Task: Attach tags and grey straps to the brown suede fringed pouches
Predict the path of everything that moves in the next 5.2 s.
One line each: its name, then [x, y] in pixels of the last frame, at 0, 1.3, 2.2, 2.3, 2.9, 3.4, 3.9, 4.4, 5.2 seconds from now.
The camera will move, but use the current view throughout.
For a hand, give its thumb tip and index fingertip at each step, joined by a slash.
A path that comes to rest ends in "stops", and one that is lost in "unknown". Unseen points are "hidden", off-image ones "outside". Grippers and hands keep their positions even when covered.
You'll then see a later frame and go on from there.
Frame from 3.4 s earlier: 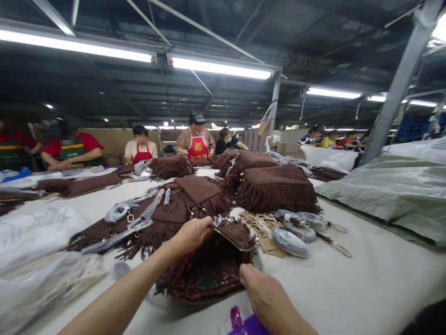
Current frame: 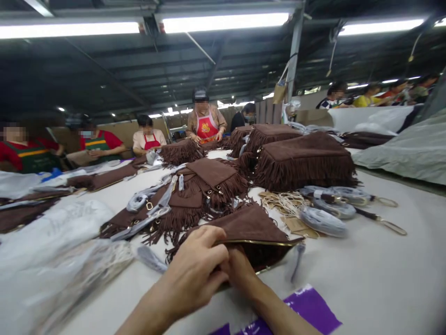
brown suede fringed pouch: [240, 237] hidden [251, 233] [252, 235] [254, 240] [258, 242] [263, 245] [262, 247] [263, 240]
coiled grey strap with gold clasp: [323, 221] [323, 221] [207, 207] [198, 229] [186, 270] [192, 272] [203, 275] [205, 273] [203, 265]

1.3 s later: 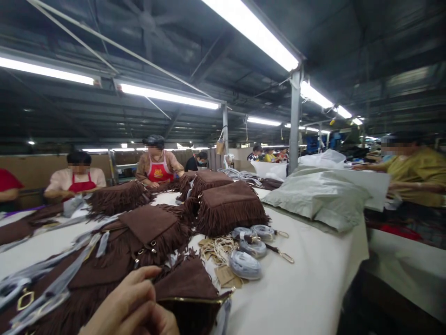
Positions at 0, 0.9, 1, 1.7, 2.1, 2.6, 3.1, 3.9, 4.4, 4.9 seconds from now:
brown suede fringed pouch: hidden [170, 309] [170, 312] [167, 321] [170, 322] [174, 326] [173, 329] [168, 320] stops
coiled grey strap with gold clasp: [245, 265] [123, 283] [99, 327] outside outside outside outside outside outside outside

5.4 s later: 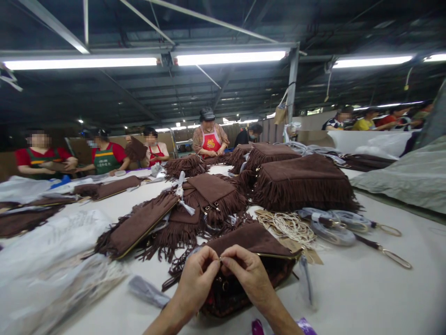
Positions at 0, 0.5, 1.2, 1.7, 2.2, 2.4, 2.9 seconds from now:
brown suede fringed pouch: [247, 261] [247, 260] [241, 269] [241, 269] [237, 270] [234, 270] [232, 277]
coiled grey strap with gold clasp: [195, 256] [189, 266] [200, 275] [227, 305] outside [255, 284] hidden
left hand: [220, 260]/[217, 270] [219, 262]/[217, 271] [190, 285]/[199, 261] unknown
right hand: [222, 257]/[222, 264] [223, 260]/[222, 272] [235, 287]/[231, 284] unknown

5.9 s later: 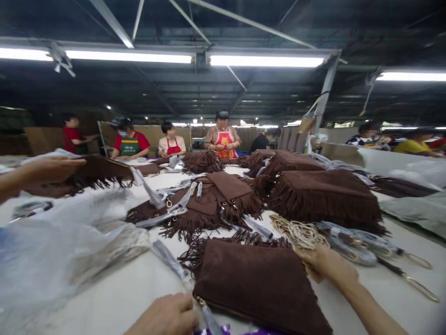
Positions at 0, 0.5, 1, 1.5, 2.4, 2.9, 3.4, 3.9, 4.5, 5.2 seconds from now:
brown suede fringed pouch: [254, 284] [254, 284] [254, 284] [254, 284] [241, 266] [247, 265] [243, 266] [242, 266] [242, 263] [241, 263]
kraft paper tag with string: [309, 261] [337, 227] [313, 248] [221, 321] hidden hidden [223, 294] [220, 293] [215, 286] [213, 288]
right hand: [304, 253]/[314, 259] [317, 216]/[320, 216] [296, 231]/[296, 230] [219, 269]/[219, 263] [191, 334]/[206, 334] [209, 302]/[214, 310] [213, 268]/[221, 279] [216, 268]/[219, 270] [210, 262]/[210, 270] [209, 260]/[210, 266]

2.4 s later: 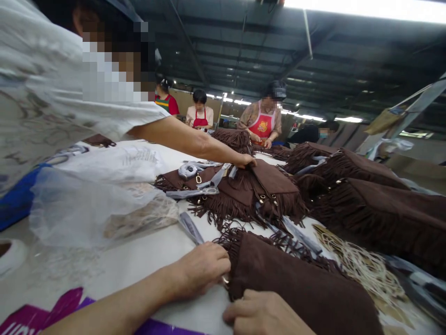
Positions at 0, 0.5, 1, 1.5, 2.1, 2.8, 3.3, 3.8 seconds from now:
kraft paper tag with string: hidden hidden [276, 316] [271, 312] [260, 297] [259, 299] [257, 296] [255, 296]
left hand: [222, 277]/[223, 280] [217, 272]/[231, 276] [227, 275]/[229, 280] [219, 270]/[227, 275] [224, 264]/[228, 268] [226, 263]/[231, 266] [216, 258]/[229, 252] [220, 249]/[228, 252]
right hand: outside [249, 310]/[255, 323] [260, 275]/[271, 293] [261, 275]/[270, 283] [253, 264]/[252, 274] [250, 261]/[255, 270] [240, 260]/[243, 269] [234, 258]/[236, 264]

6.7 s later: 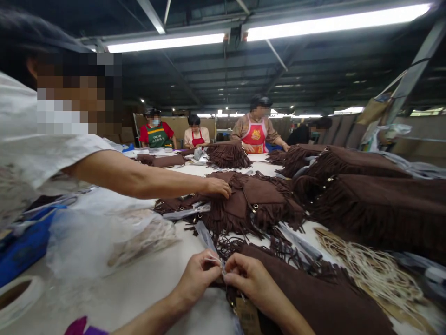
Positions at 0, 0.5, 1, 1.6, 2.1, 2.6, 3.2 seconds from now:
kraft paper tag with string: [247, 315] [248, 319] [248, 318] [240, 309] [228, 277] [223, 276] [208, 272]
left hand: [221, 271]/[221, 272] [222, 271]/[221, 273] [219, 273]/[218, 268] [212, 266]/[211, 263] [222, 271]/[222, 262] [226, 272]/[220, 234] [204, 265]/[208, 248]
right hand: [226, 279]/[226, 278] [226, 274]/[228, 284] [230, 278]/[229, 284] [255, 329]/[220, 304] [233, 281]/[227, 286] [229, 280]/[225, 282] [233, 286]/[233, 279]

